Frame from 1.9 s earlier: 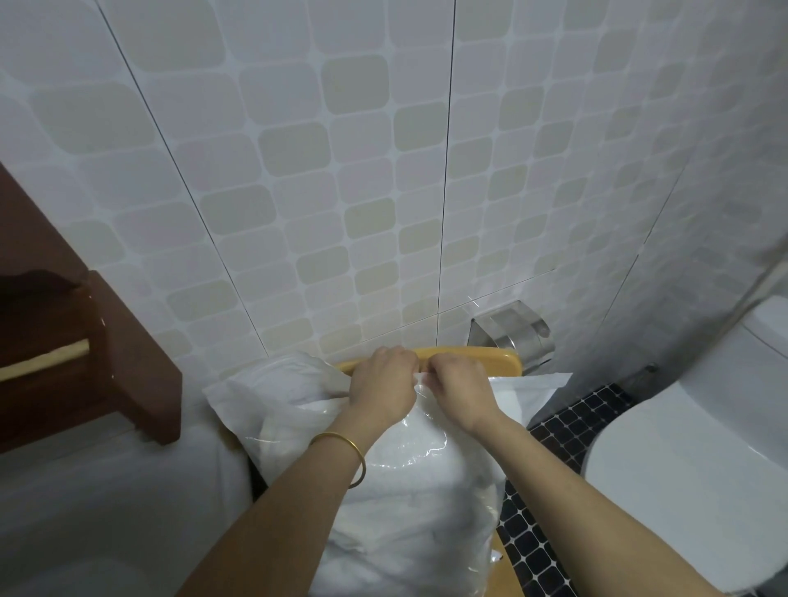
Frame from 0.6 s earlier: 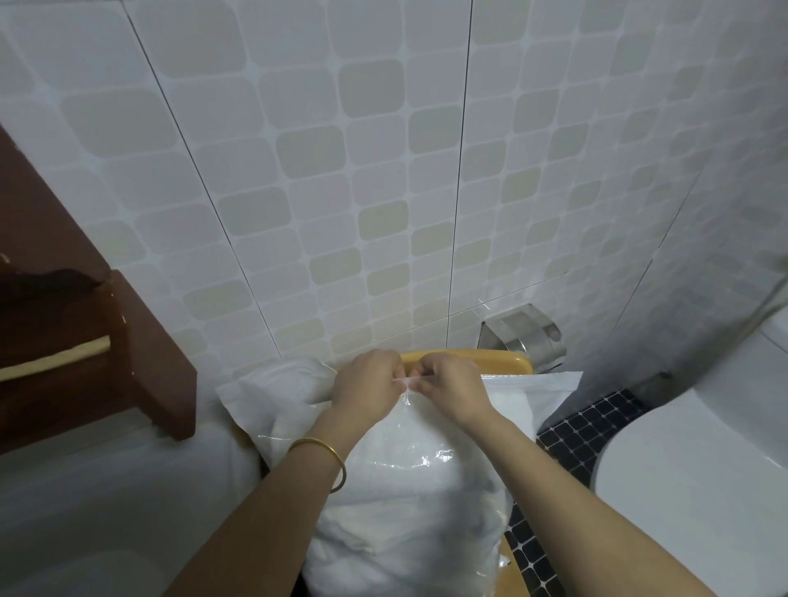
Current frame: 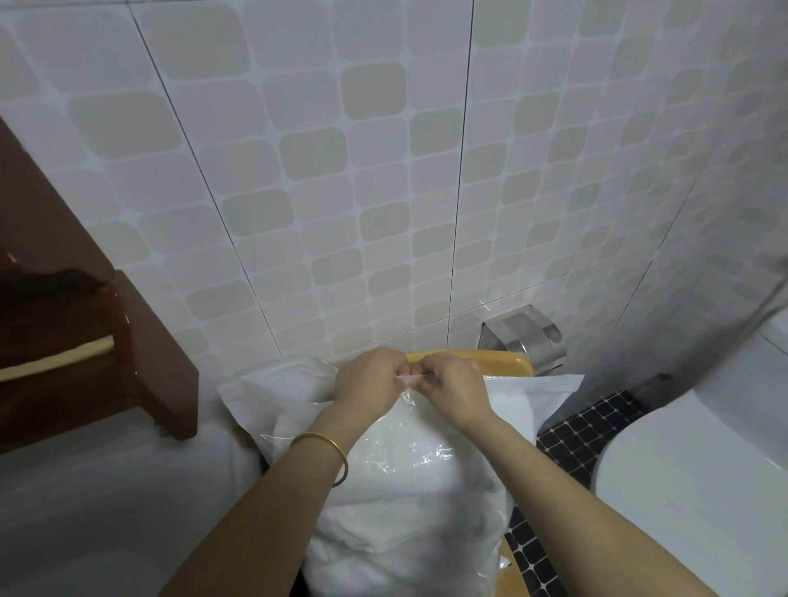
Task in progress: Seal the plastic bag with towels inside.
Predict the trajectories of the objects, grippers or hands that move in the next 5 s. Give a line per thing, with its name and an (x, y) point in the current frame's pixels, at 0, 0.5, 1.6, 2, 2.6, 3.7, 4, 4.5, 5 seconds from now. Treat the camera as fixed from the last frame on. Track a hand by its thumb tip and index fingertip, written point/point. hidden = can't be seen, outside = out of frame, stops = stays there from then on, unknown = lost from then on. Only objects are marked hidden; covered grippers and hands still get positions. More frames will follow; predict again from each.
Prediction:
right hand: (405, 374)/(416, 382) (405, 376)/(407, 374) (422, 380)/(422, 381) (425, 381)/(422, 383) (419, 377)/(417, 380) (426, 371)/(428, 377) (423, 373)/(426, 378) stops

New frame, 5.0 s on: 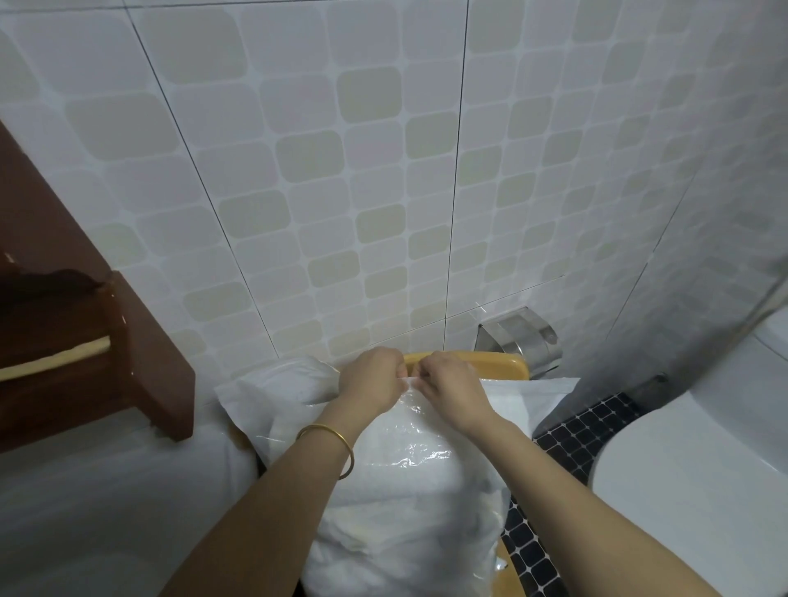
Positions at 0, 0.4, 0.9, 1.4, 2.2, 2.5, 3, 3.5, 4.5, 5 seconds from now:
left hand: (404, 378)/(401, 380) (406, 379)/(400, 379) (380, 389)/(370, 378) (382, 389)/(376, 383) (387, 384)/(385, 380) (382, 379)/(385, 381) (373, 384)/(366, 377) (383, 385)/(369, 386) (391, 375)/(378, 380) (374, 378)/(370, 378)
right hand: (414, 375)/(418, 380) (412, 375)/(418, 382) (400, 380)/(396, 379) (394, 378)/(394, 379) (399, 378)/(411, 384) (399, 377)/(408, 383) (385, 382)/(385, 377) (380, 380)/(389, 387) (387, 375)/(402, 385) (380, 379)/(386, 381)

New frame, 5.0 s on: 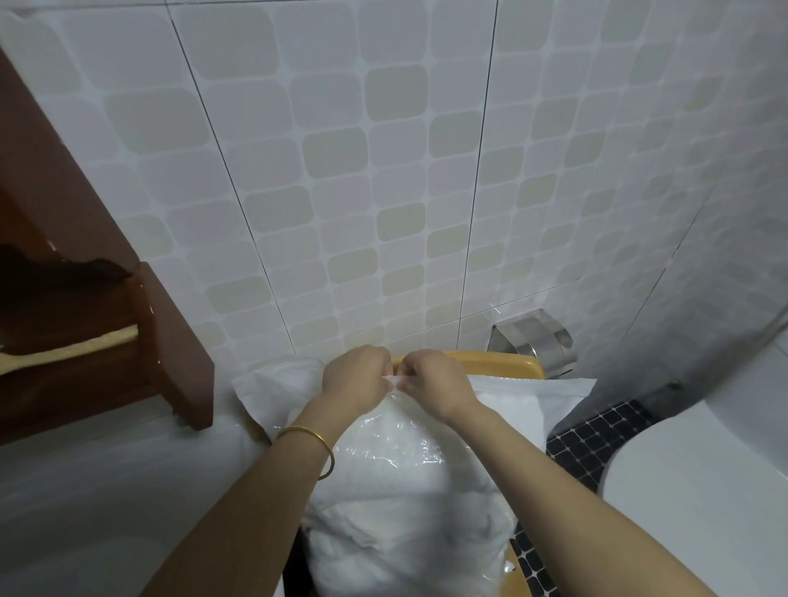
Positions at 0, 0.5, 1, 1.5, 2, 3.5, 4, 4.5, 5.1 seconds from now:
clear plastic zip bag of white towels: (412, 478) (412, 477) (412, 479) (409, 479) (412, 481) (387, 474) (389, 472) (395, 475) (398, 477)
left hand: (391, 375)/(386, 375) (391, 380)/(384, 370) (378, 375)/(381, 375) (373, 380)/(370, 377) (375, 373)/(370, 377) (368, 381)/(365, 371) (382, 377)/(378, 372) (384, 381)/(384, 372) (375, 378)/(372, 368)
right hand: (396, 376)/(402, 379) (400, 373)/(403, 378) (395, 375)/(398, 381) (391, 375)/(393, 378) (378, 373)/(390, 380) (381, 373)/(386, 376) (392, 378)/(394, 380) (405, 370)/(404, 374) (398, 372)/(400, 374)

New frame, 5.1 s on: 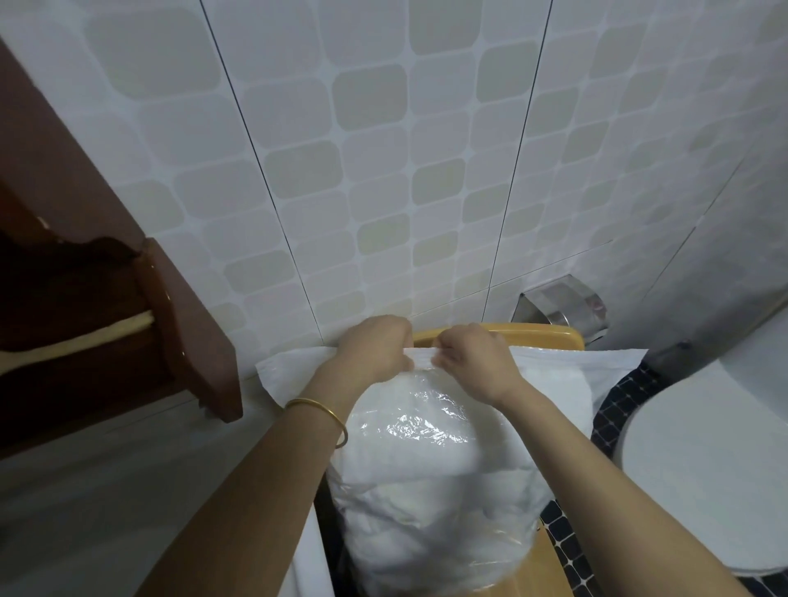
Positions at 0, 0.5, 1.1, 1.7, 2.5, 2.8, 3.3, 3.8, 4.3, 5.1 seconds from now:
left hand: (411, 357)/(408, 346) (404, 351)/(396, 343) (406, 350)/(405, 346) (390, 351)/(387, 343) (386, 358)/(375, 350) (388, 365)/(382, 354) (390, 355)/(388, 352) (397, 352)/(394, 354) (373, 361)/(372, 353) (370, 364)/(364, 351)
right hand: (435, 350)/(437, 352) (422, 351)/(428, 356) (425, 347)/(426, 352) (424, 348)/(423, 352) (407, 347)/(407, 349) (406, 352)/(406, 352) (406, 352)/(414, 358) (398, 349)/(409, 357) (397, 354)/(398, 345) (383, 359)/(387, 354)

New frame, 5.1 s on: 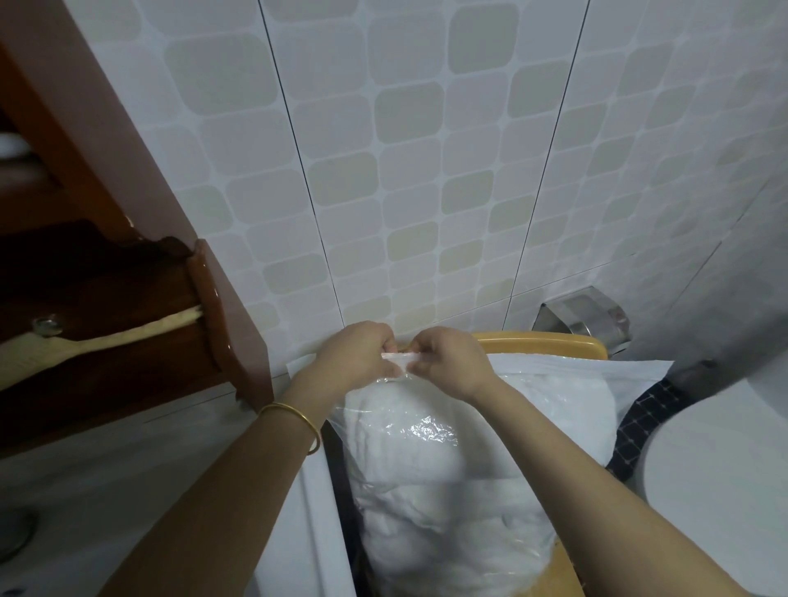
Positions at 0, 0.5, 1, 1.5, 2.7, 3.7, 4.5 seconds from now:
left hand: (396, 366)/(390, 353) (389, 359)/(390, 355) (400, 363)/(397, 357) (395, 368)/(387, 356) (381, 365)/(377, 358) (359, 364)/(358, 357) (356, 361)/(355, 355)
right hand: (408, 361)/(412, 357) (404, 350)/(399, 349) (411, 355)/(420, 356) (410, 356)/(413, 352) (399, 357)/(400, 354) (384, 350)/(382, 351) (376, 354)/(374, 354)

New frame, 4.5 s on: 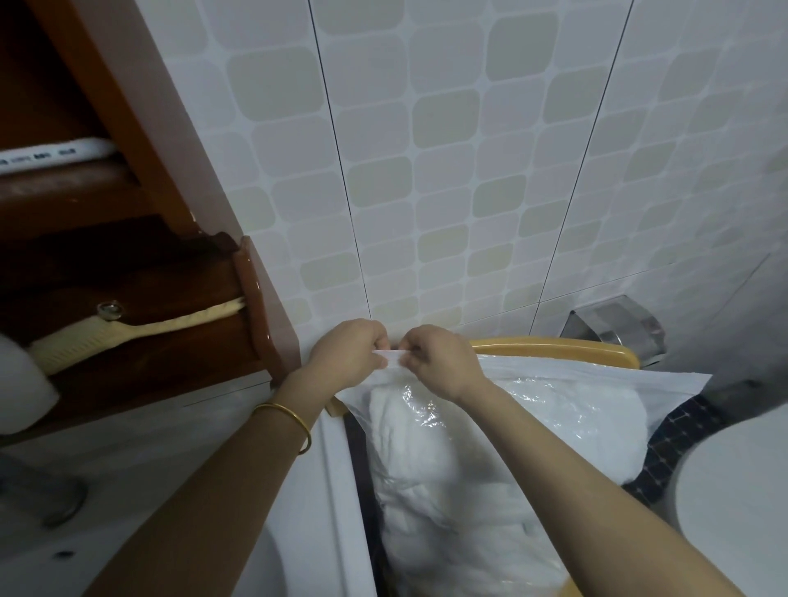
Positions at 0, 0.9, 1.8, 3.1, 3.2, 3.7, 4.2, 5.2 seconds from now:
left hand: (384, 358)/(383, 352) (363, 363)/(365, 354) (365, 361)/(337, 325) (349, 363)/(335, 324) (349, 363)/(333, 324) (342, 363)/(330, 330) (341, 364)/(323, 325) (333, 364)/(325, 331)
right hand: (403, 352)/(401, 352) (384, 353)/(385, 350) (379, 355)/(381, 355) (370, 353)/(372, 351) (371, 353)/(373, 351) (369, 354)/(370, 350) (362, 356)/(366, 356) (347, 356)/(365, 365)

